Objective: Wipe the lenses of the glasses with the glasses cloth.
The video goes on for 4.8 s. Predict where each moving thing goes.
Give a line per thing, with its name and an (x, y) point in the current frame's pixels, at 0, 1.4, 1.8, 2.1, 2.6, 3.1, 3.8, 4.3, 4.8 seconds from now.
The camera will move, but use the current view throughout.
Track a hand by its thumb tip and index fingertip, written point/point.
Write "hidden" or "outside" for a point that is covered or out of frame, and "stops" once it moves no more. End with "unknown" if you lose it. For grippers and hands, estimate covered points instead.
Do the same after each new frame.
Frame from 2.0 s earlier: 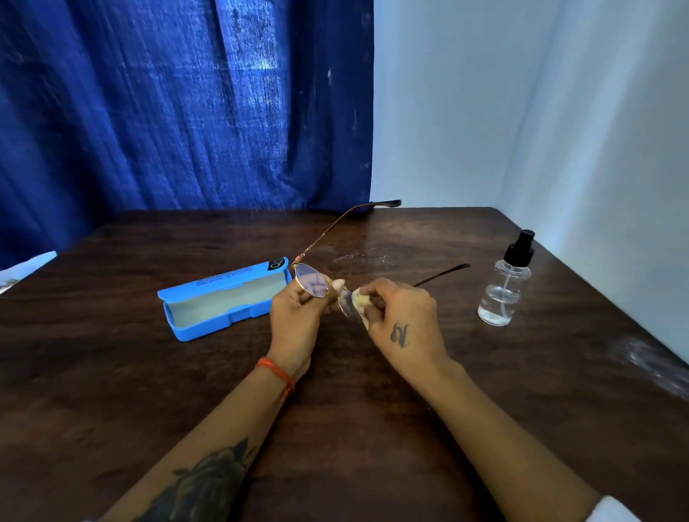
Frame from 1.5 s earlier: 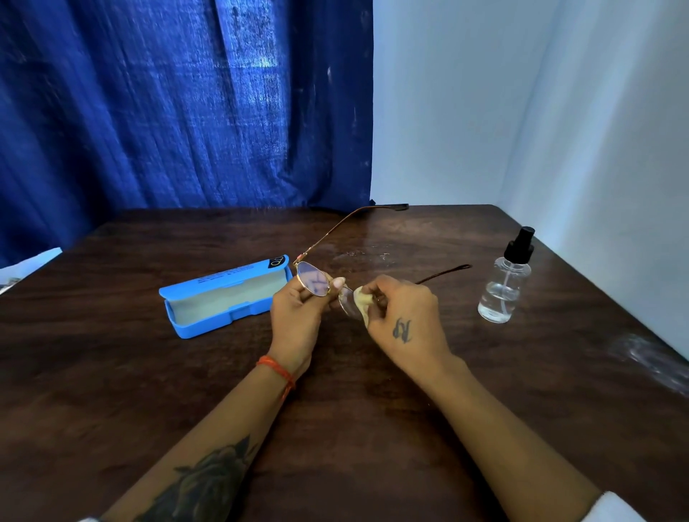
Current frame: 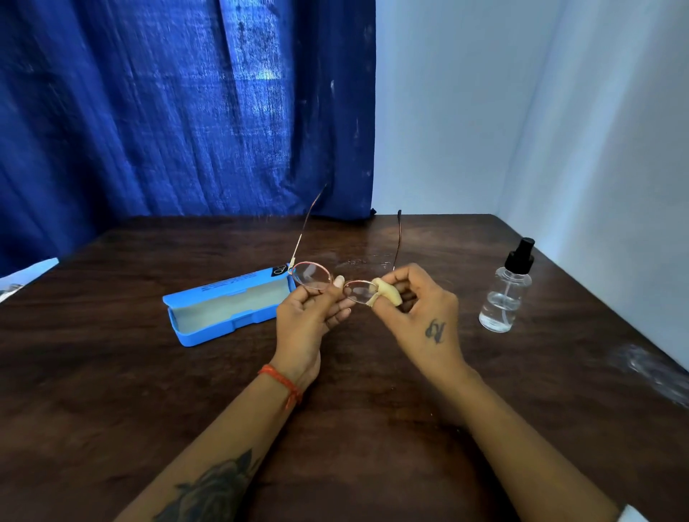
yellow cleaning cloth: (385, 292) (358, 298) (367, 296) (365, 307) (356, 309) (359, 310) (373, 296) (381, 309) (361, 325)
left hand: (342, 280)/(342, 283) (347, 288)/(348, 289) (345, 286)/(347, 286) (351, 286)/(351, 292) (355, 284)/(357, 292) (351, 285)/(355, 294) (350, 281)/(354, 287) (353, 281)/(356, 289) (355, 286)/(357, 296)
right hand: (372, 295)/(378, 282) (373, 316)/(358, 304) (386, 307)/(371, 288) (381, 320)/(369, 312) (367, 324)/(359, 313) (373, 310)/(366, 299) (388, 295)/(383, 286) (392, 307)/(390, 305) (377, 324)/(369, 324)

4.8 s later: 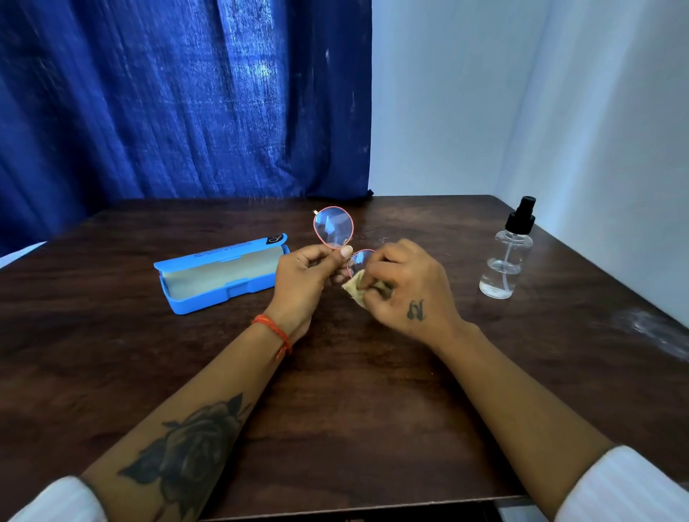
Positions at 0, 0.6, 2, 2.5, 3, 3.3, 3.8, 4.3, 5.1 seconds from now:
round metal-framed glasses: (349, 248) (357, 249) (367, 273) (366, 264) (366, 273) (367, 269) (361, 271) (361, 268) (366, 267)
yellow cleaning cloth: (358, 287) (360, 293) (349, 240) (388, 212) (352, 256) (355, 226) (363, 249) (352, 232) (367, 225)
left hand: (352, 249)/(354, 258) (358, 252)/(360, 263) (366, 267)/(367, 276) (364, 261)/(366, 270) (365, 270)/(373, 259) (367, 266)/(368, 274) (359, 265)/(366, 267) (358, 262)/(361, 272) (364, 263)/(368, 272)
right hand: (375, 287)/(367, 286) (373, 292)/(368, 291) (375, 250)/(354, 236) (406, 221)/(398, 205) (384, 264)/(360, 259) (386, 237)/(365, 223) (376, 262)/(365, 253) (378, 245)/(360, 224) (381, 231)/(373, 222)

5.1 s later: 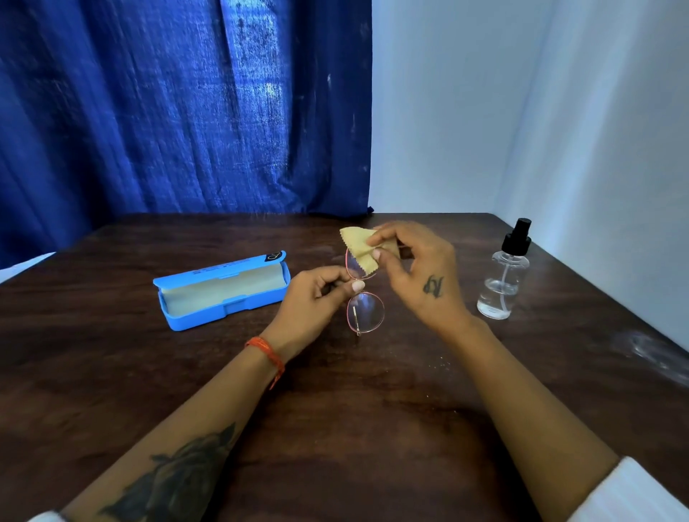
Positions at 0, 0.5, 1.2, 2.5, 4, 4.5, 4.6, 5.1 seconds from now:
round metal-framed glasses: (363, 286) (357, 278) (355, 286) (343, 253) (330, 251) (319, 249) (319, 247) (338, 263)
yellow cleaning cloth: (364, 245) (374, 259) (340, 256) (363, 289) (356, 296) (392, 297) (411, 289) (349, 208)
left hand: (360, 282)/(364, 292) (353, 276)/(358, 281) (349, 279)/(354, 283) (340, 261)/(344, 256) (322, 253)/(328, 250) (312, 252)/(317, 249) (310, 252)/(317, 247) (332, 265)/(332, 266)
right hand: (377, 251)/(369, 243) (380, 265)/(381, 251) (362, 283)/(346, 268) (362, 293)/(348, 285) (373, 299)/(358, 289) (397, 293)/(390, 279) (413, 290)/(413, 277) (355, 211)/(349, 199)

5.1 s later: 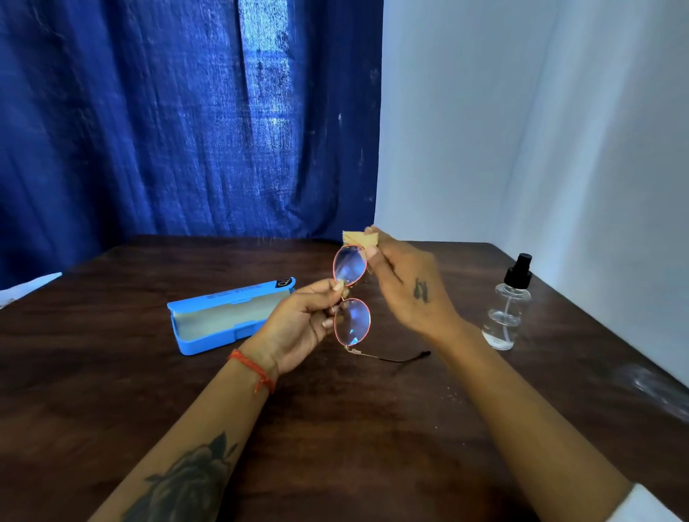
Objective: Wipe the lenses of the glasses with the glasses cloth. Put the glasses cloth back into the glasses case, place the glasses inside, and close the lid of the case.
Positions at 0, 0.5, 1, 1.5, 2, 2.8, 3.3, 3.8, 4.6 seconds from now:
round metal-framed glasses: (349, 293) (352, 299) (354, 300) (353, 296) (348, 284) (374, 306) (387, 334) (399, 333) (413, 348)
yellow cleaning cloth: (361, 240) (363, 259) (412, 276) (391, 394) stops
left hand: (343, 294)/(343, 296) (346, 297)/(354, 302) (342, 295)/(342, 301) (341, 286)/(349, 286) (338, 280)/(347, 278) (328, 277)/(336, 257) (335, 318)/(347, 309) (353, 332)/(370, 318) (361, 344)/(380, 336)
right hand: (366, 244)/(360, 232) (371, 274)/(364, 247) (422, 275)/(425, 264) (405, 384)/(385, 382) (387, 306)/(384, 310) (416, 301)/(398, 295) (407, 300)/(394, 298) (419, 310)/(410, 305) (445, 369)/(435, 358)

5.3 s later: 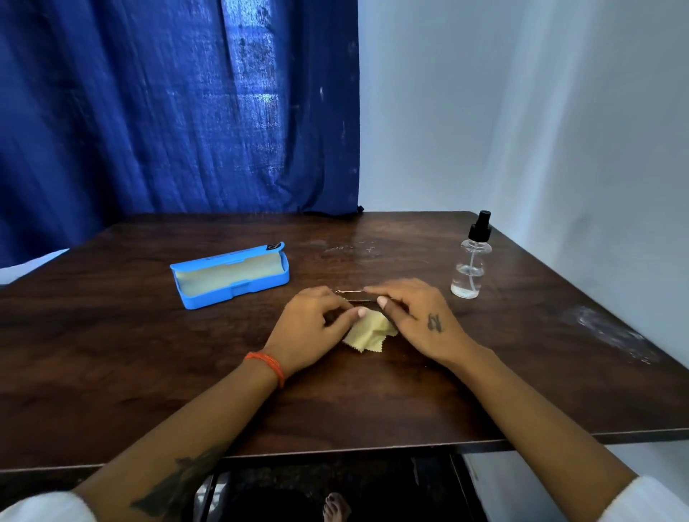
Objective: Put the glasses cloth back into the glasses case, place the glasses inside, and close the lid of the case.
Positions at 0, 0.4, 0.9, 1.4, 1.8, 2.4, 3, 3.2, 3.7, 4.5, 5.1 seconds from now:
yellow cleaning cloth: (369, 330) (361, 334) (357, 334) (336, 307) (339, 345) (340, 345) (265, 281) (244, 271) (241, 274) (238, 277) (240, 284)
left hand: (362, 311)/(357, 313) (358, 319)/(354, 314) (335, 305)/(330, 293) (298, 300)/(299, 293) (289, 360)/(297, 351) (301, 350)/(298, 340) (216, 292)/(215, 280) (197, 276)/(195, 270) (199, 280)/(185, 272) (211, 291)/(221, 277) (199, 240)/(199, 245)
right hand: (380, 297)/(365, 288) (368, 323)/(364, 306) (362, 314)/(358, 311) (377, 298)/(376, 292) (385, 351)/(370, 346) (368, 351)/(368, 340) (304, 274)/(295, 266) (279, 262)/(276, 255) (276, 264)/(274, 261) (224, 293)/(228, 269) (214, 314)/(220, 281)

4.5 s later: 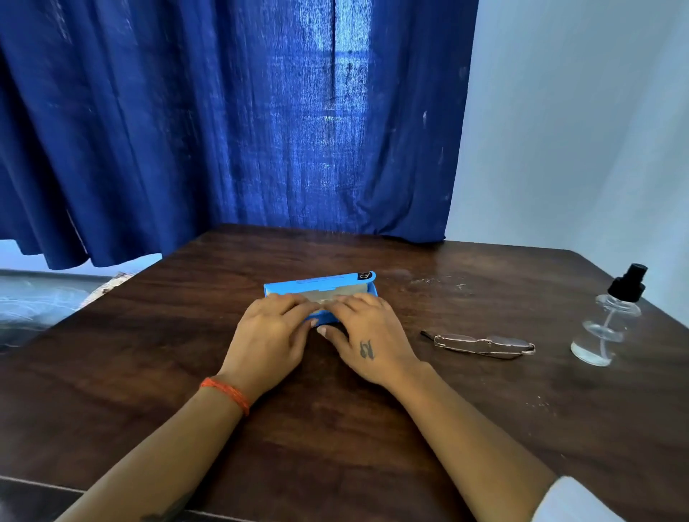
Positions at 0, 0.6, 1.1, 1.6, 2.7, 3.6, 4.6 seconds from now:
round metal-framed glasses: (481, 346) (481, 346) (481, 346) (486, 349) (327, 300) hidden hidden
blue glasses case: (321, 297) (321, 296) (324, 297) (328, 299) (326, 301) (336, 307) (354, 307)
left hand: (309, 321)/(317, 305) (297, 263)/(294, 267) (301, 266)/(291, 269) (308, 272)/(297, 272) (306, 266)/(300, 273) (323, 311)/(324, 288) (348, 292)/(306, 272)
right hand: (318, 324)/(322, 296) (307, 345)/(311, 308) (412, 344)/(407, 311) (484, 352)/(476, 340) (358, 316)/(354, 314) (344, 297)/(340, 277) (371, 301)/(397, 272)

